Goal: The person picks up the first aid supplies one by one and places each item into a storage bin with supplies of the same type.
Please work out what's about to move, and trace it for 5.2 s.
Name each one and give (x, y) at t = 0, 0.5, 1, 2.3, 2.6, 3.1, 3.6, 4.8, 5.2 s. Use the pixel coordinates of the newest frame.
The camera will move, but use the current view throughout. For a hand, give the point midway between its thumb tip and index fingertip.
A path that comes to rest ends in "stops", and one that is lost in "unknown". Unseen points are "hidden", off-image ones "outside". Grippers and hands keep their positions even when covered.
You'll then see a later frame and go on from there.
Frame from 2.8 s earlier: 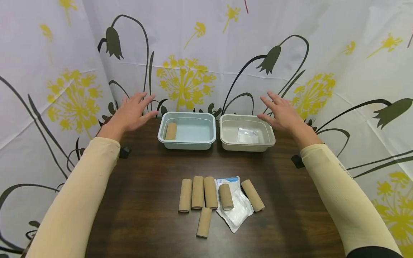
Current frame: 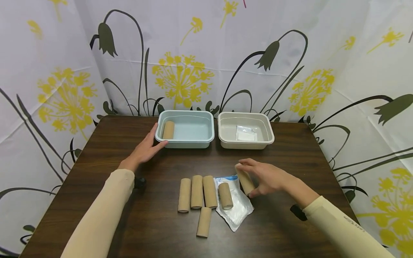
brown cardboard bandage roll: (245, 180) (212, 141) (203, 129) (178, 131) stops
short brown cardboard bandage roll: (225, 196) (225, 196) (225, 196) (225, 196) (225, 196) (225, 196) (225, 196) (225, 175) (223, 157)
right hand: (234, 180) (202, 141) (193, 129) (195, 143) (204, 153) (220, 179) (218, 196) (216, 176) (214, 158)

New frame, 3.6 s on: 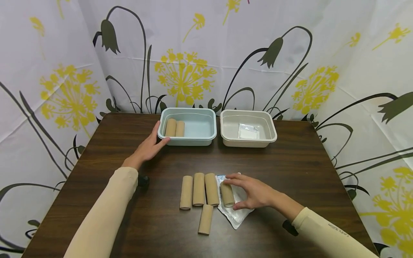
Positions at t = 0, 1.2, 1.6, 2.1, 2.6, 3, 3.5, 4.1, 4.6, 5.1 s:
short brown cardboard bandage roll: (227, 193) (227, 173) (225, 155) (214, 136) (209, 132) (206, 129) stops
right hand: (220, 194) (218, 174) (216, 156) (206, 137) (200, 131) (197, 128) (197, 130) (204, 146) (207, 180) (204, 190)

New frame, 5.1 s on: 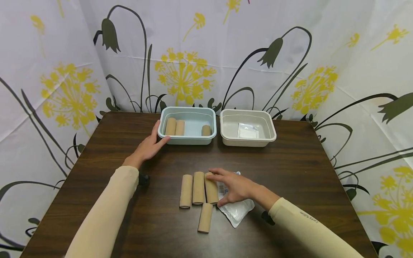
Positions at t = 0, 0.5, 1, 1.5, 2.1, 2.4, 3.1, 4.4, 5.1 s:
brown cardboard bandage roll: (211, 188) (211, 188) (211, 189) (214, 185) (216, 161) (211, 146) (204, 124) (194, 127) (194, 127)
right hand: (203, 189) (203, 190) (203, 189) (205, 185) (207, 162) (203, 147) (195, 126) (191, 142) (193, 177)

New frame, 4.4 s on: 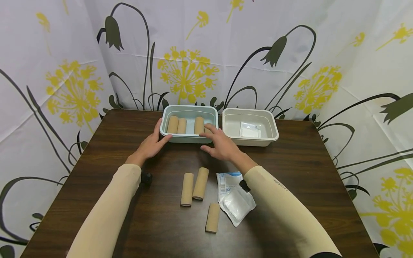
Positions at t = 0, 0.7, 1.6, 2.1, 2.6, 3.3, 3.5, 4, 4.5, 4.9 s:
brown cardboard bandage roll: (201, 183) (201, 183) (200, 184) (201, 184) (203, 182) (207, 144) (208, 133) (203, 123) (197, 122) (188, 124)
right hand: (193, 141) (195, 176) (191, 186) (192, 185) (194, 183) (199, 146) (198, 136) (193, 125) (187, 124) (185, 132)

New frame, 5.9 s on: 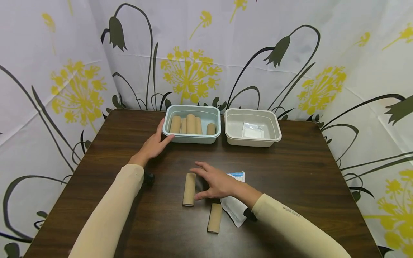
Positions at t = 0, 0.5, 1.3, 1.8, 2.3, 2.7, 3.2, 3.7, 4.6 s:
brown cardboard bandage roll: (189, 189) (189, 189) (190, 190) (192, 192) (198, 176) (202, 153) (209, 131) (212, 122) (204, 124)
right hand: (184, 182) (181, 194) (182, 193) (183, 194) (190, 178) (193, 156) (199, 132) (202, 124) (203, 132)

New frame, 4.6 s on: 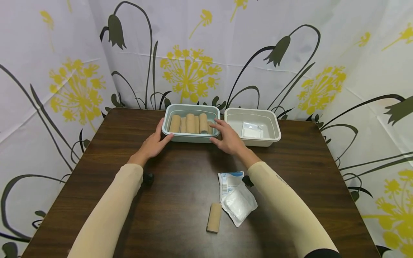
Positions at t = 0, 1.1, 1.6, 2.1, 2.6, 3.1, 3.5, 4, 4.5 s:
brown cardboard bandage roll: (214, 218) (214, 218) (214, 219) (213, 221) (214, 214) (216, 175) (213, 141) (211, 126) (212, 127)
right hand: (202, 132) (206, 216) (203, 220) (202, 223) (202, 214) (205, 177) (202, 143) (201, 127) (203, 129)

